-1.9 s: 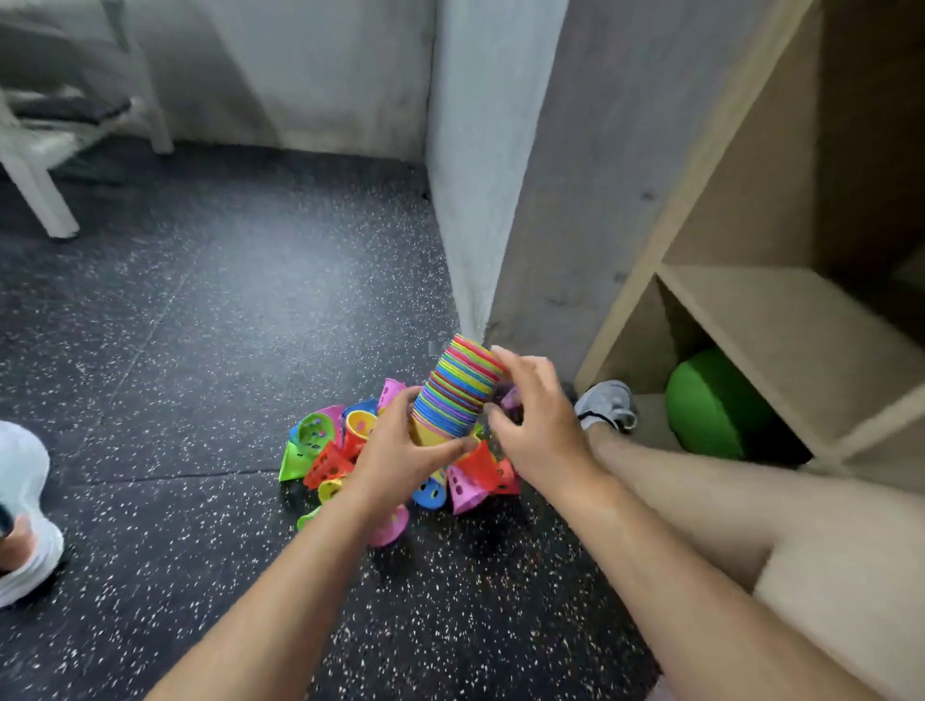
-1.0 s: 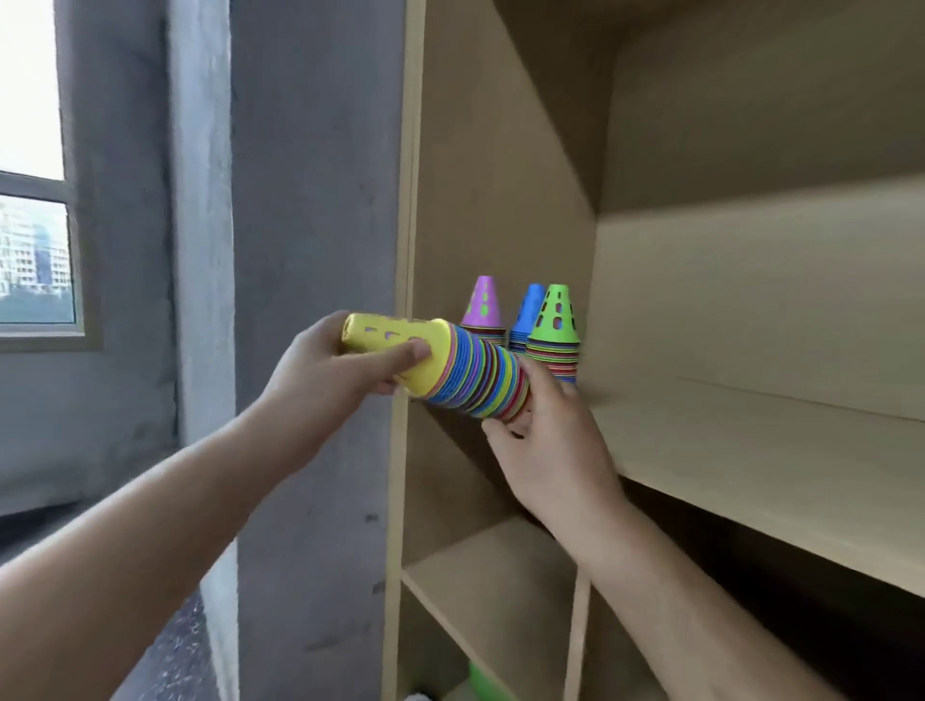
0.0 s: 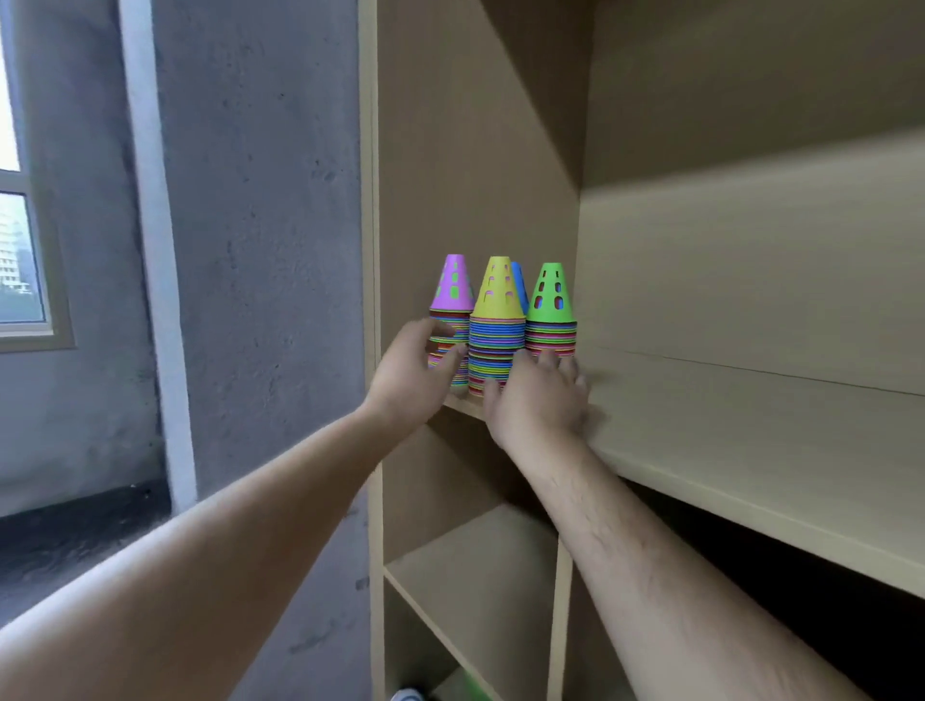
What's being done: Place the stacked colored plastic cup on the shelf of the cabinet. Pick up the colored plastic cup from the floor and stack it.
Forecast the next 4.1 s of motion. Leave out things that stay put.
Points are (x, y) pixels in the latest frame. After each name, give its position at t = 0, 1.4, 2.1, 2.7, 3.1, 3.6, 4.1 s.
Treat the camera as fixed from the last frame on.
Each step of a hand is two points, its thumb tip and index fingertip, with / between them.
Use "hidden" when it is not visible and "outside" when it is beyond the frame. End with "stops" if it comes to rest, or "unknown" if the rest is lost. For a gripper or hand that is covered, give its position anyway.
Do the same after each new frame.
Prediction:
left hand: (463, 344)/(455, 333) outside outside outside outside outside outside
right hand: (491, 378)/(514, 366) outside outside outside outside outside outside

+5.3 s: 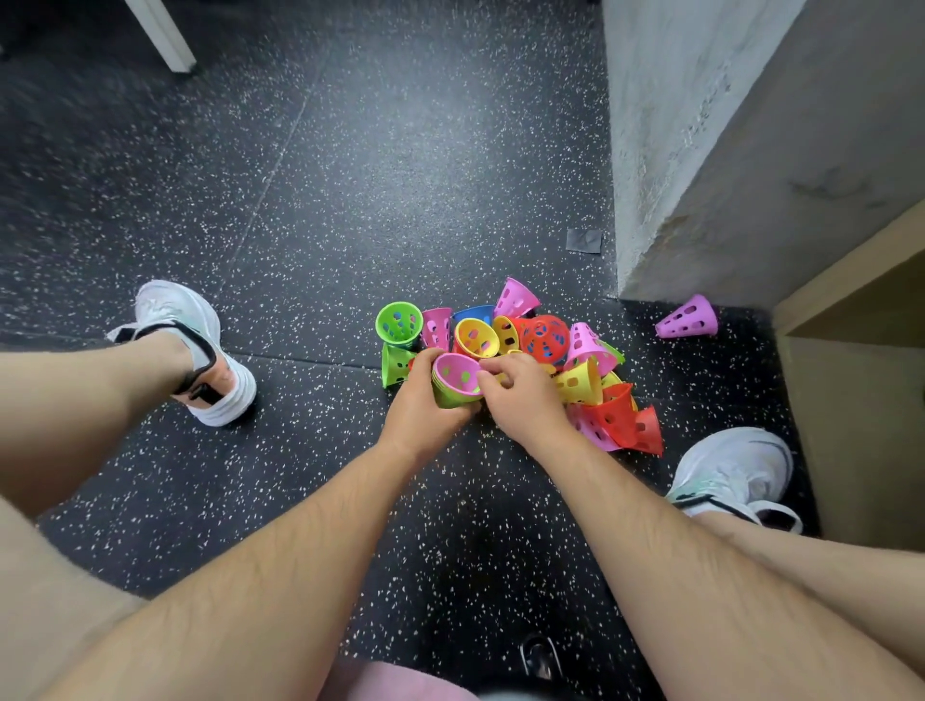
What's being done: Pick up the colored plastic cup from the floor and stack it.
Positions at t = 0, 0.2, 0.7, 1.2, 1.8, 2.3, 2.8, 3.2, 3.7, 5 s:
green cup, base of nested stack: (454, 393) (435, 377) (348, 366) (356, 362) (450, 306) (507, 339) (509, 344) (504, 350) (507, 358) (495, 380)
nested green and pink cups: (457, 379) (438, 365) (349, 356) (357, 354) hidden hidden hidden hidden hidden hidden
nested blue and green cups: (399, 324) (399, 324) (397, 320) (390, 296) (450, 296) (506, 333) (507, 337) (503, 343) (506, 351) hidden
red perforated cup: (545, 338) (545, 338) (545, 338) (545, 338) (545, 338) (547, 337) (541, 355) (536, 366) (541, 381) (489, 374)
left hand: (480, 403)/(456, 359) (456, 395)/(432, 346) (359, 385)/(334, 348) (381, 367)/(343, 342) (478, 318)/(442, 279) (524, 357)/(507, 317) (526, 361)/(509, 318) (522, 366)/(507, 325) (519, 378)/(506, 336) (526, 390)/(486, 346)
right hand: (480, 373)/(475, 368) (469, 352)/(462, 360) (416, 330)/(401, 313) (406, 299)/(409, 302) (508, 267)/(484, 256) (559, 335)/(540, 306) (552, 314)/(555, 323) (545, 324)/(538, 319) (560, 338)/(559, 341) (540, 353)/(532, 343)

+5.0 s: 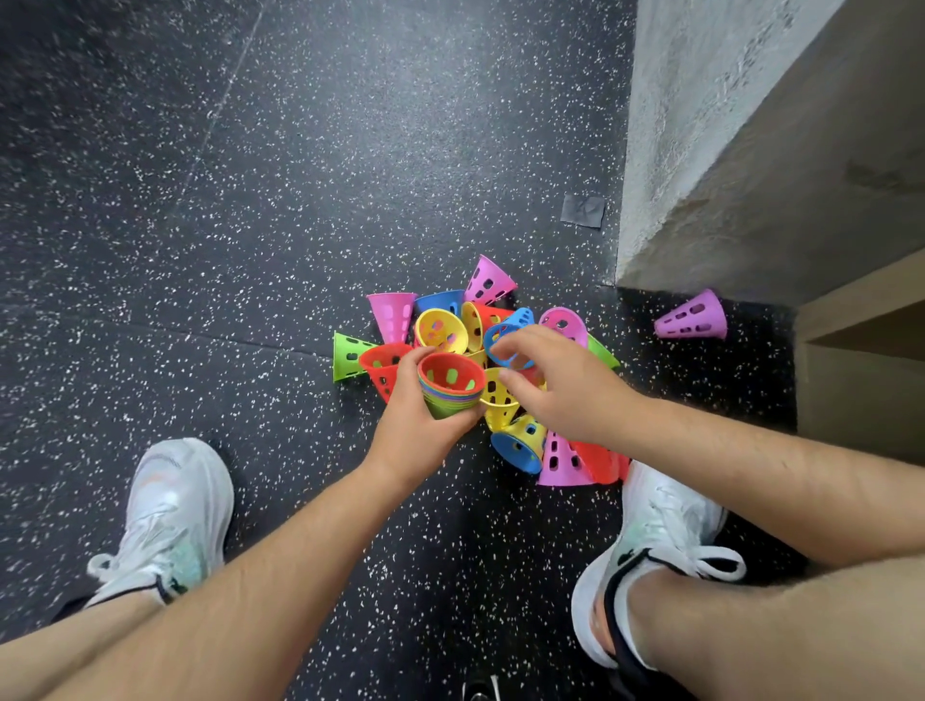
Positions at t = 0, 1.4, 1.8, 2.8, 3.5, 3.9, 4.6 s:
green cup, base of nested stack: (449, 396) (475, 387) (476, 387) (500, 366) (505, 376) (494, 373) (566, 360)
yellow perforated cup: (499, 397) (479, 372) (481, 372) hidden hidden hidden hidden
blue perforated cup: (507, 338) (514, 339) (511, 335) (502, 351) (506, 362) (496, 359) hidden
pink perforated cup: (562, 327) (562, 327) (562, 327) (562, 327) (559, 334) (561, 301) (574, 344)
left hand: (484, 411)/(442, 354) (516, 404)/(471, 352) (510, 407)/(476, 352) (537, 386)/(502, 333) (539, 398)/(513, 345) (531, 394)/(497, 340) (593, 389)/(580, 331)
right hand: (502, 372)/(494, 356) (521, 344)/(515, 335) (530, 363)/(523, 322) (549, 320)/(542, 307) (531, 352)/(548, 337) (549, 308)/(559, 323) (597, 327)/(595, 314)

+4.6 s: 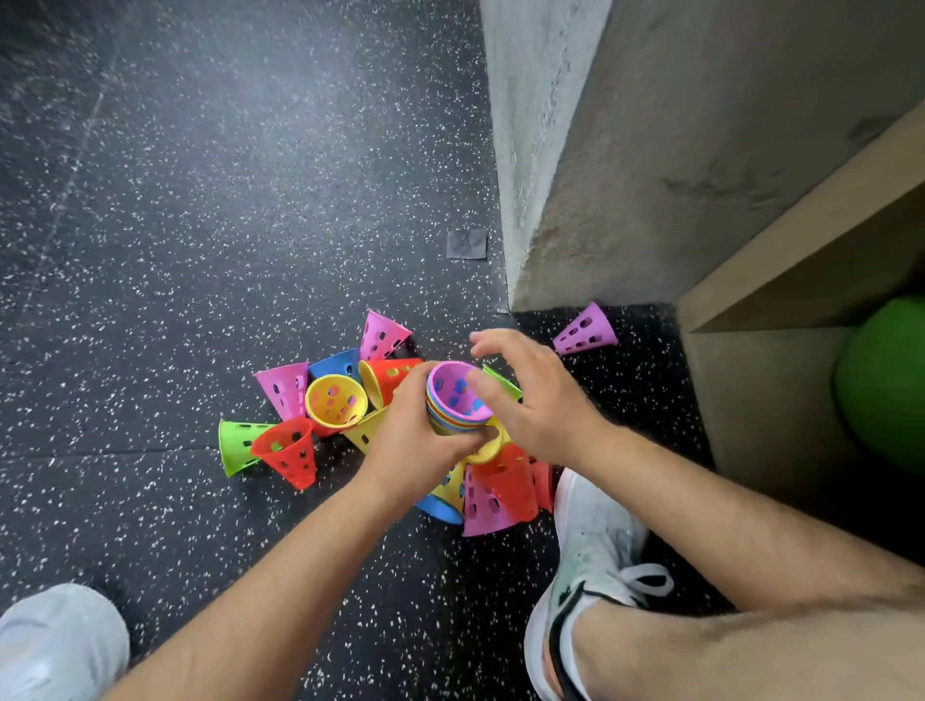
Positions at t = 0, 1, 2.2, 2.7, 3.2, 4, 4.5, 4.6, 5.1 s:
green cup, base of nested stack: (457, 409) (467, 398) (416, 428) (416, 432) (414, 464) (409, 452) (382, 449) stops
purple-pink perforated cup: (587, 331) (490, 324) (419, 411) hidden hidden hidden hidden hidden hidden
green perforated cup: (502, 384) (502, 384) (446, 338) (420, 402) (417, 443) hidden hidden hidden hidden
yellow perforated cup: (487, 441) (487, 441) (487, 441) (487, 441) (471, 432) (407, 416) (382, 431) stops
red perforated cup: (430, 429) (430, 429) (430, 429) (430, 429) (430, 429) (430, 429) (430, 429) (427, 429) (419, 387)
left hand: (489, 433)/(464, 377) (504, 420)/(469, 370) (460, 444)/(414, 396) (460, 446)/(419, 399) (452, 484)/(414, 435) (445, 469)/(406, 420) (422, 465)/(383, 422) stops
right hand: (473, 374)/(475, 357) (533, 326)/(525, 322) (472, 340)/(466, 334) (440, 421)/(430, 409) (457, 435)/(480, 432) (441, 396)/(440, 390) (435, 400)/(441, 393) (434, 401)/(449, 393) (451, 379)/(450, 385)

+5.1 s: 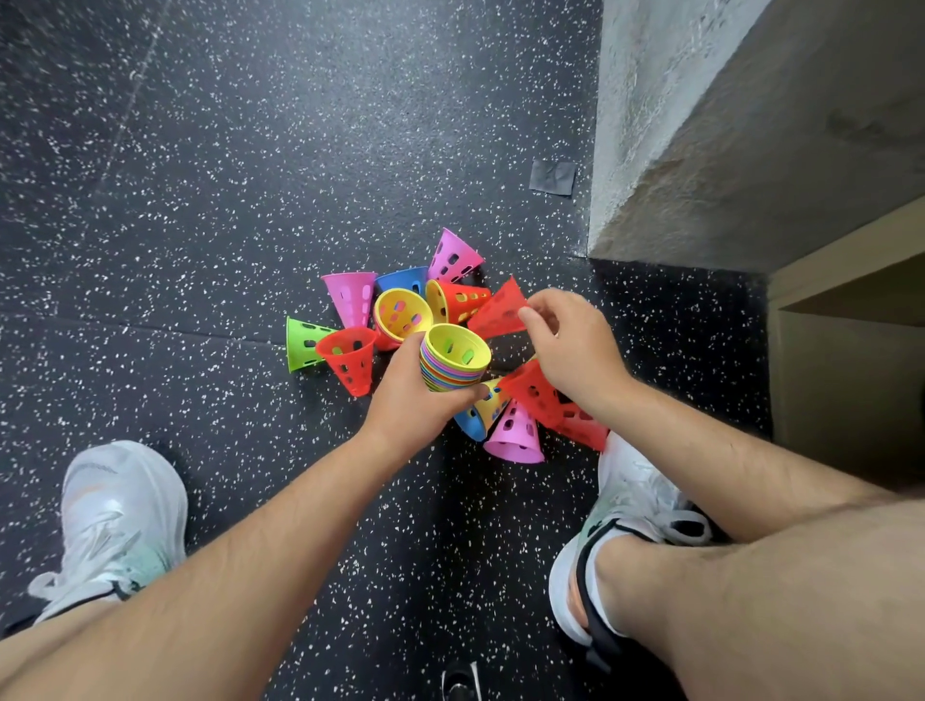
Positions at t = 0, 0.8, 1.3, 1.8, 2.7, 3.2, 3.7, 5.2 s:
green cup, base of nested stack: (452, 367) (468, 373) (469, 376) (467, 370) (491, 361) (498, 355) (472, 363) (486, 378)
red perforated cup: (500, 311) (477, 354) (478, 358) (476, 350) hidden hidden hidden hidden
red perforated cup: (532, 390) (528, 370) (526, 350) (538, 293) (502, 345) (510, 339) hidden hidden
yellow perforated cup: (555, 330) (555, 330) (555, 330) (555, 330) (565, 348) (580, 287) (503, 345) hidden
nested yellow and blue cups: (481, 411) (481, 411) (481, 411) (481, 411) (481, 411) (481, 411) (481, 411) (498, 354)
left hand: (487, 390)/(456, 347) (498, 399)/(469, 351) (497, 405)/(470, 352) (497, 399)/(466, 348) (521, 391)/(493, 336) (524, 386)/(499, 338) (500, 391)/(481, 348) (514, 412)/(490, 363)
right hand: (526, 311)/(523, 318) (557, 366)/(522, 351) (537, 367)/(535, 360) (562, 301)/(560, 292) (554, 338)/(572, 328) (578, 297)/(568, 298) (520, 355)/(500, 331) (530, 376)/(522, 353)

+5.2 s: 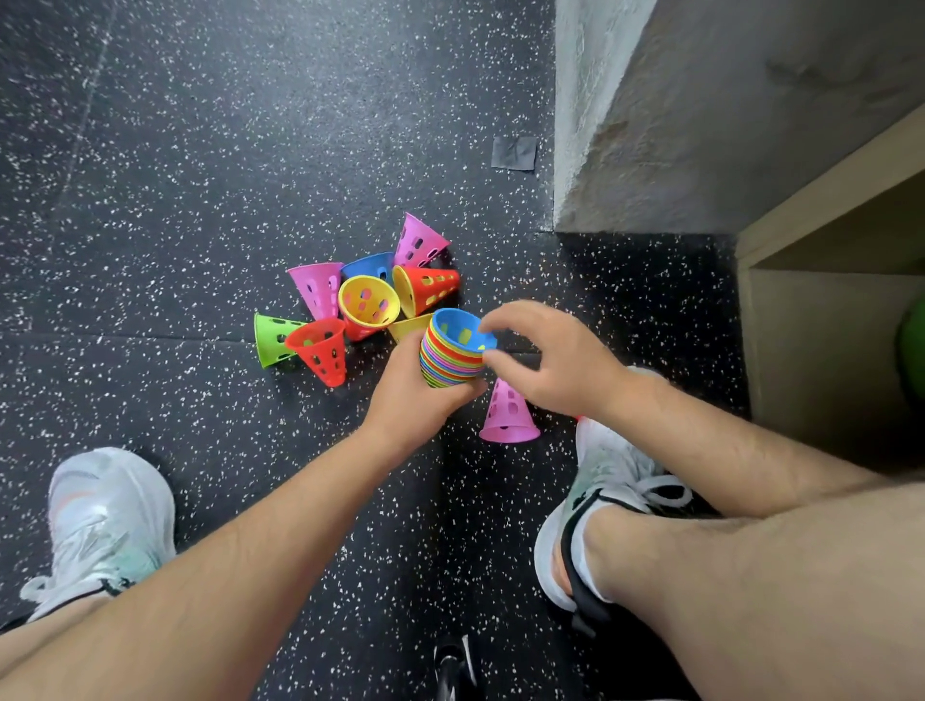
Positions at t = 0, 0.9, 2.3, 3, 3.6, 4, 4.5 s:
green cup, base of nested stack: (452, 357) (442, 396) (477, 382) (451, 384) (393, 408) (391, 395) (412, 373)
nested yellow and blue cups: (461, 332) (453, 378) hidden hidden hidden hidden hidden
pink perforated cup: (509, 413) (504, 411) (490, 360) hidden hidden hidden hidden
red perforated cup: hidden hidden (550, 396) (489, 352) (400, 385) (397, 373) hidden
left hand: (482, 388)/(456, 343) (466, 432)/(453, 393) (506, 420)/(477, 375) (479, 420)/(455, 384) (422, 439)/(384, 403) (419, 422)/(377, 389) (441, 398)/(400, 368)
right hand: (493, 351)/(484, 330) (536, 433)/(493, 408) (535, 407)/(587, 364) (517, 373)/(470, 307) (435, 326)/(418, 310) (433, 322)/(433, 322) (438, 298)/(434, 297)

